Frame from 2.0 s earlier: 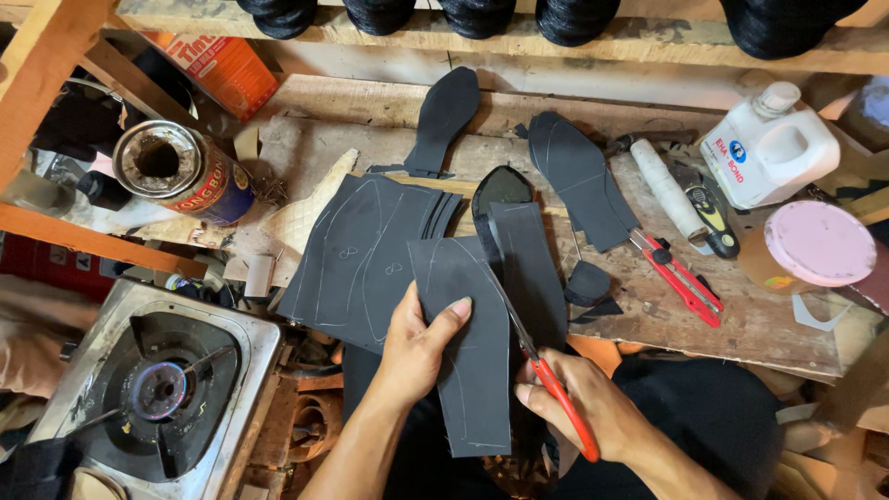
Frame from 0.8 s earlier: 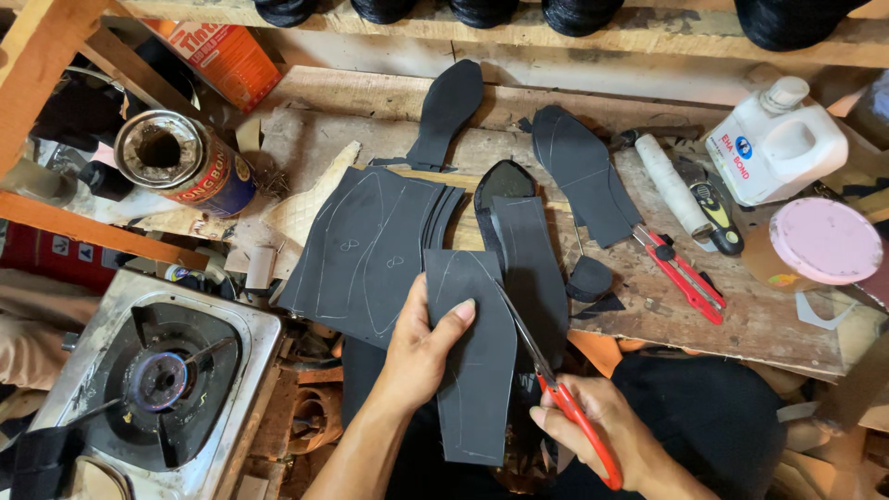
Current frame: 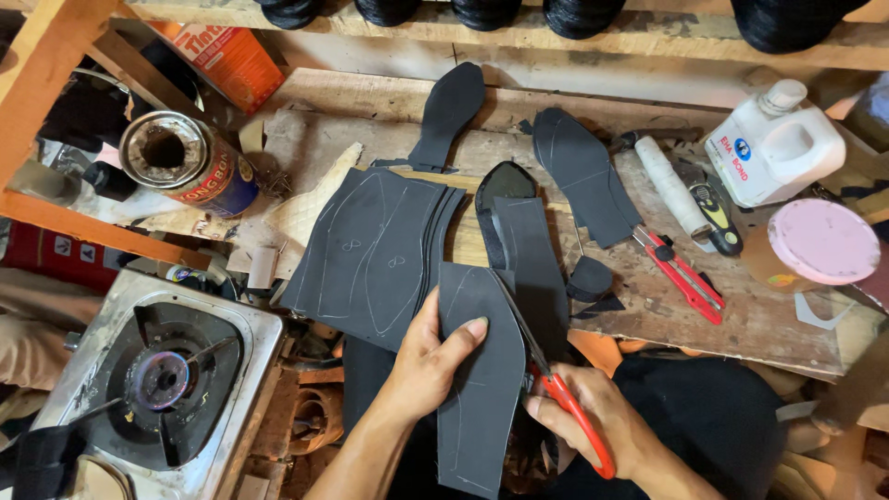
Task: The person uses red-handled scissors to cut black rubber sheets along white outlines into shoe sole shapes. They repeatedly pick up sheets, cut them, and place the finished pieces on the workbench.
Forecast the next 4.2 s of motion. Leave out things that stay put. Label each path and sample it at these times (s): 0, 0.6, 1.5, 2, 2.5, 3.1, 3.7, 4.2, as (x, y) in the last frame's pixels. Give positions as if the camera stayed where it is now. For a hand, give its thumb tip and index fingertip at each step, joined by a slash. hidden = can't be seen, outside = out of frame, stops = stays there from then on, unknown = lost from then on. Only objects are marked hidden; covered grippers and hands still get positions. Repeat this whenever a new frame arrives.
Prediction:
red-handled scissors: (545, 372) (544, 368) (549, 368) (545, 370) (558, 377) (576, 351) (567, 329) (532, 358)
black rubber sheet with white sole outline: (481, 375) (484, 384) (483, 394) (477, 400) (467, 410) (466, 435) (439, 310) (418, 306)
left hand: (480, 324)/(483, 292) (487, 336)/(490, 297) (495, 354)/(504, 323) (493, 364)/(502, 329) (488, 373)/(503, 327) (503, 413)/(527, 376) (500, 348)/(497, 326) (478, 317)/(480, 304)
right hand: (532, 402)/(538, 403) (533, 398)/(520, 390) (541, 404)/(536, 393) (541, 407)/(518, 386) (552, 420)/(560, 413) (565, 400)/(570, 404) (539, 363)/(547, 383) (508, 389)/(508, 369)

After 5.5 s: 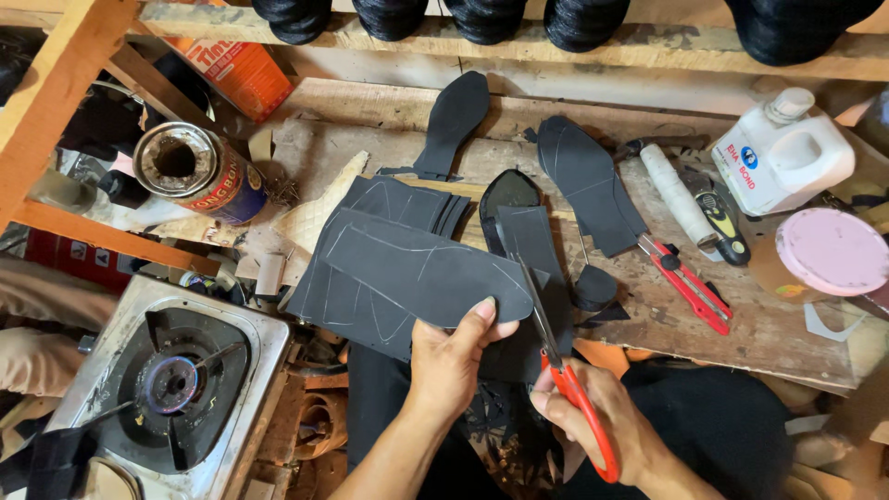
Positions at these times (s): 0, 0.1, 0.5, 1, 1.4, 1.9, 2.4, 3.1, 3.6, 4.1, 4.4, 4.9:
red-handled scissors: (557, 364) (560, 366) (571, 377) (567, 375) (568, 379) (565, 381) (565, 382) (555, 369) (577, 382) stops
black rubber sheet with white sole outline: (428, 272) (427, 268) (440, 262) (452, 262) (453, 265) (462, 267) (470, 276) (486, 294) (495, 307) (503, 319) (506, 325) (512, 345)
left hand: (486, 302)/(489, 286) (489, 303)/(493, 286) (496, 303)/(499, 286) (506, 315)/(509, 301) (504, 322)/(509, 306) (497, 315)/(482, 277) (498, 334)/(486, 282) (497, 338)/(486, 284) (489, 322)/(481, 263) (497, 332)/(488, 272) (496, 333)/(492, 281) (497, 333)/(496, 278)
right hand: (544, 396)/(547, 400) (546, 399)/(549, 398) (557, 411)/(568, 418) (552, 411)/(560, 415) (556, 417)/(571, 418) (551, 412)/(566, 418) (553, 417)/(569, 424) (545, 407)/(550, 406) (569, 419)/(575, 418) (568, 420)/(580, 419) (572, 428)/(587, 423) (566, 427)/(551, 402)

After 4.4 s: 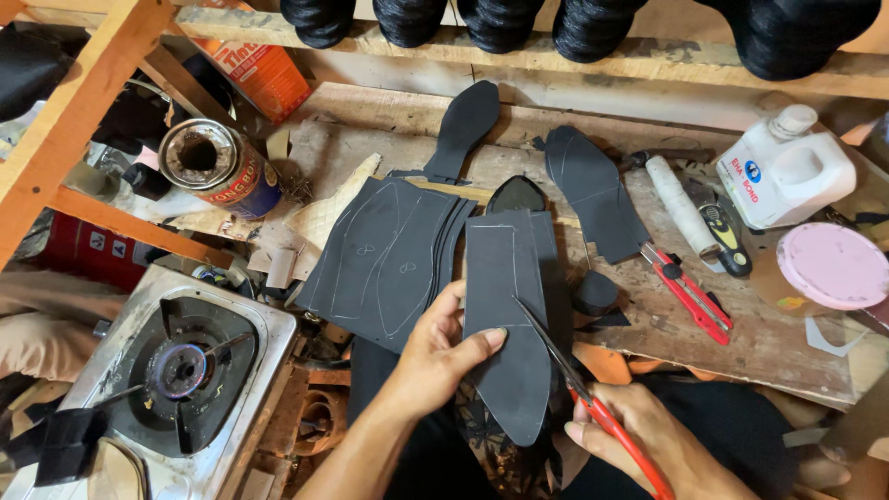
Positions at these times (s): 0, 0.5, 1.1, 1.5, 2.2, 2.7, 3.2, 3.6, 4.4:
red-handled scissors: (582, 393) (575, 391) (583, 407) (592, 424) hidden hidden (542, 309) (561, 339) (556, 343)
black rubber sheet with white sole outline: (507, 325) (512, 344) (526, 361) (527, 368) (526, 352) (529, 329) (496, 320) (455, 336) (453, 345)
left hand: (497, 332)/(495, 282) (498, 333)/(499, 279) (510, 335)/(510, 285) (505, 323)/(496, 268) (496, 289)/(490, 244) (504, 272)/(496, 226) (491, 259)/(500, 237) (490, 287)/(500, 283) (498, 303)/(505, 303)
right hand: (569, 431)/(584, 427) (563, 429)/(549, 404) (550, 440)/(543, 413) (537, 414)/(529, 384) (532, 384)/(524, 372) (535, 334)/(521, 337) (534, 336)/(531, 340) (556, 379)/(562, 370) (550, 382)/(564, 376)

